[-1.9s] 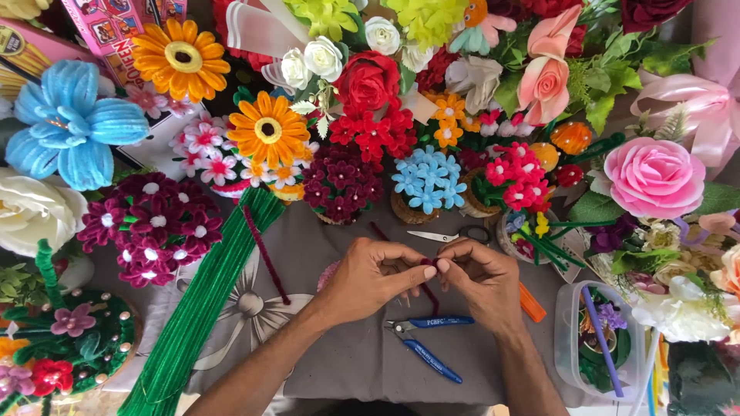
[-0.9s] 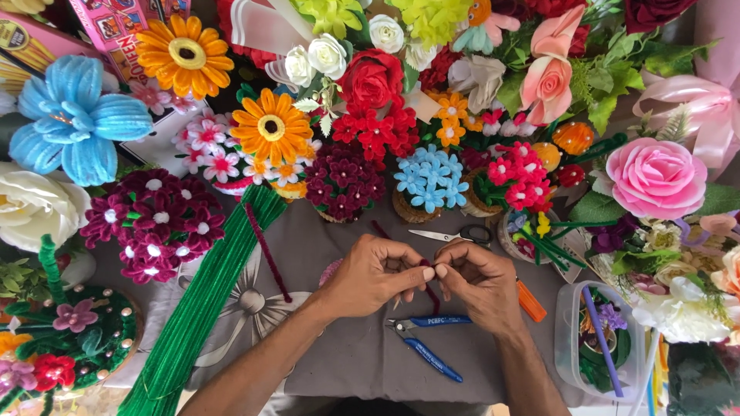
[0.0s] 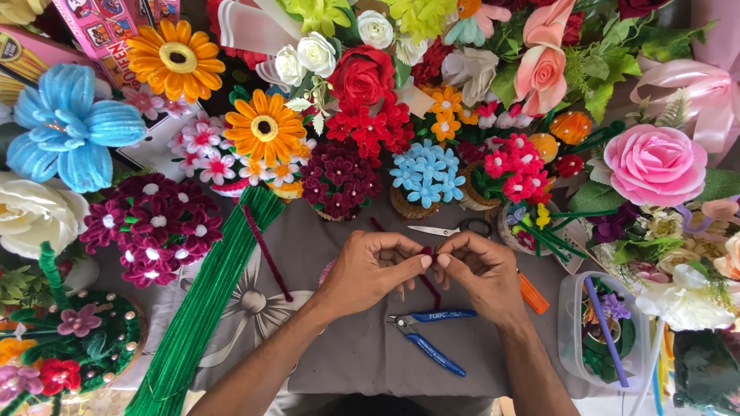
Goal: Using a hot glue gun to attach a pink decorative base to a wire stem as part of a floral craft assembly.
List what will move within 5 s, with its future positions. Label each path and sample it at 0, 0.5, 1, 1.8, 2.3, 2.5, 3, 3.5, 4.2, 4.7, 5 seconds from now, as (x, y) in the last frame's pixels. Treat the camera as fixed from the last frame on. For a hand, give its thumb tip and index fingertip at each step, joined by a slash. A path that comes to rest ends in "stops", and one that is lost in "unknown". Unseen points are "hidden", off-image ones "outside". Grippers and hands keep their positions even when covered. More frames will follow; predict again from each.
left hand: (426, 262)/(430, 259) (433, 270)/(433, 265) (427, 266)/(430, 266) (426, 257)/(435, 258) (430, 256)/(435, 258) (426, 257)/(431, 258) (427, 265)/(429, 271) (427, 268)/(430, 273) (425, 276)/(428, 277) (427, 266)/(430, 266) (424, 259)/(430, 265)
right hand: (440, 256)/(437, 259) (439, 256)/(435, 255) (438, 256)/(435, 255) (440, 254)/(437, 253) (441, 253)/(440, 250) (438, 258)/(437, 247) (436, 269)/(437, 258) (437, 271)/(438, 262) (431, 274)/(431, 268) (436, 268)/(435, 256) (437, 264)/(434, 254)

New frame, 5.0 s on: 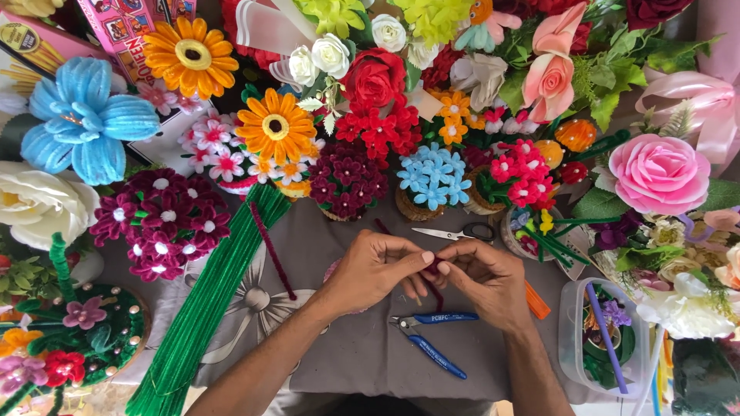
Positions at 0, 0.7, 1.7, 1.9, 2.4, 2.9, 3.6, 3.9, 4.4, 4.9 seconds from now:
left hand: (431, 260)/(436, 267) (429, 251)/(435, 262) (430, 245)/(435, 245) (432, 254)/(436, 251) (429, 252)/(435, 252) (429, 260)/(430, 262) (425, 263)/(425, 267) (425, 269)/(422, 273) (424, 275)/(420, 278) (427, 277)/(420, 277)
right hand: (443, 266)/(440, 256) (442, 265)/(438, 242) (446, 259)/(448, 261) (444, 262)/(446, 263) (435, 270)/(436, 245) (431, 270)/(433, 247) (425, 271)/(425, 253) (424, 275)/(423, 255) (424, 280)/(422, 260) (424, 280)/(422, 261)

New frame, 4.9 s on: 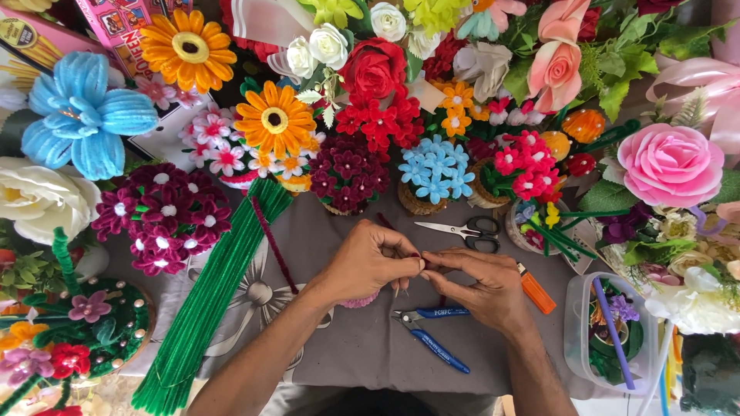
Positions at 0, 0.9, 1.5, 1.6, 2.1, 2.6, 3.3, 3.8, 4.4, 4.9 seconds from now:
small maroon pipe-cleaner flower on a wire stem: (422, 262) (421, 264) (439, 252) (438, 250) (425, 255) (432, 249) (421, 263) stops
left hand: (427, 272)/(421, 272) (425, 274)/(418, 277) (430, 262)/(430, 252) (431, 265)/(432, 251) (421, 260)/(422, 256) (429, 261)/(431, 254) (421, 268)/(418, 267) (419, 268)/(416, 267) (420, 271)/(417, 270) (420, 272)/(416, 274)
right hand: (425, 275)/(422, 256) (425, 278)/(423, 260) (435, 264)/(445, 254) (436, 263)/(446, 253) (434, 262)/(436, 248) (442, 257)/(443, 247) (420, 273)/(418, 249) (417, 273)/(418, 251) (418, 276)/(418, 255) (421, 278)/(419, 259)

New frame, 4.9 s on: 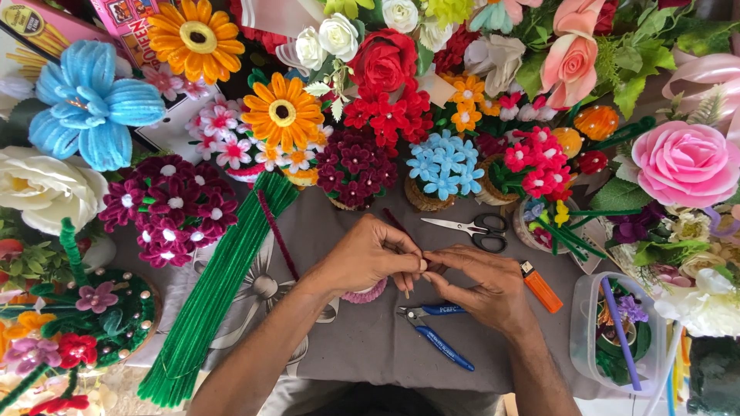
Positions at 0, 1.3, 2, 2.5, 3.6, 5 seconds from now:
small maroon pipe-cleaner flower on a wire stem: (423, 262) (438, 250) (442, 244) (442, 240) (446, 251) (443, 253)
left hand: (427, 269)/(423, 270) (429, 253)/(433, 249) (435, 250)/(439, 244) (432, 243)/(435, 236) (439, 258)/(443, 252) (442, 264)/(441, 259)
right hand: (428, 275)/(427, 256) (432, 269)/(442, 233) (443, 256)/(448, 233) (450, 254)/(452, 232) (454, 251)/(455, 252) (449, 257)/(450, 258)

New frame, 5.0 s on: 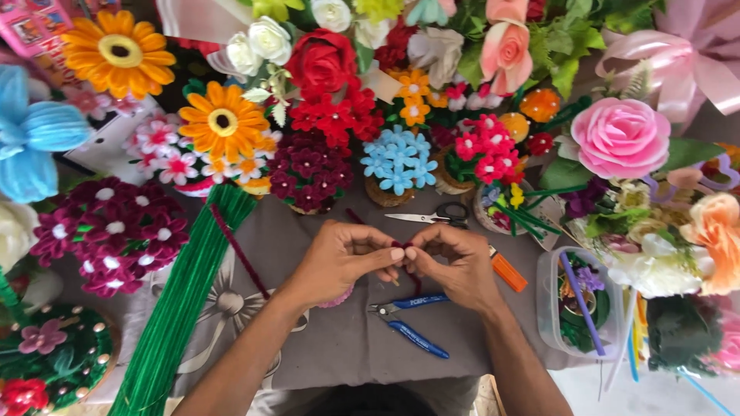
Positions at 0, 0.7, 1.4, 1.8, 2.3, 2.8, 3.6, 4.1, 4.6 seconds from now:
right hand: (408, 251)/(411, 252) (408, 253)/(409, 255) (432, 257)/(429, 256) (505, 228)/(496, 221) (506, 217)/(494, 213) (509, 217)/(508, 227) (495, 214)/(513, 227) (491, 216)/(504, 229) (488, 219)/(504, 230)

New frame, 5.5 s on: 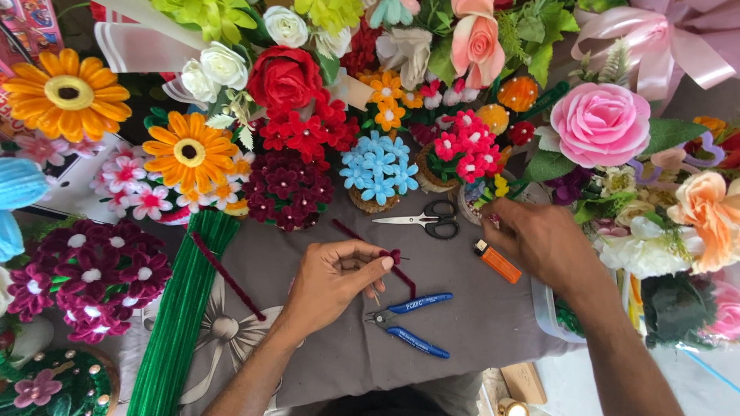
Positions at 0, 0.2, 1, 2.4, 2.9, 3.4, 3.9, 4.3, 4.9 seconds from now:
small maroon pipe-cleaner flower on a wire stem: (391, 257) (392, 256) (398, 257) (408, 258) (402, 261) (405, 267) (410, 280) (412, 280) (380, 244)
white hot glue gun with orange trigger: hidden hidden hidden hidden hidden (572, 326) (474, 254) (474, 253) (475, 287)
left hand: (388, 265)/(388, 259) (390, 266)/(388, 259) (397, 264)/(395, 259) (405, 264)/(406, 258) (398, 272)/(397, 256) (403, 281)/(403, 268) (410, 295)/(413, 286) (403, 288)/(410, 284) (370, 252)/(379, 249)
right hand: (483, 234)/(485, 223) (469, 284)/(473, 274) (488, 341)/(510, 357) unknown

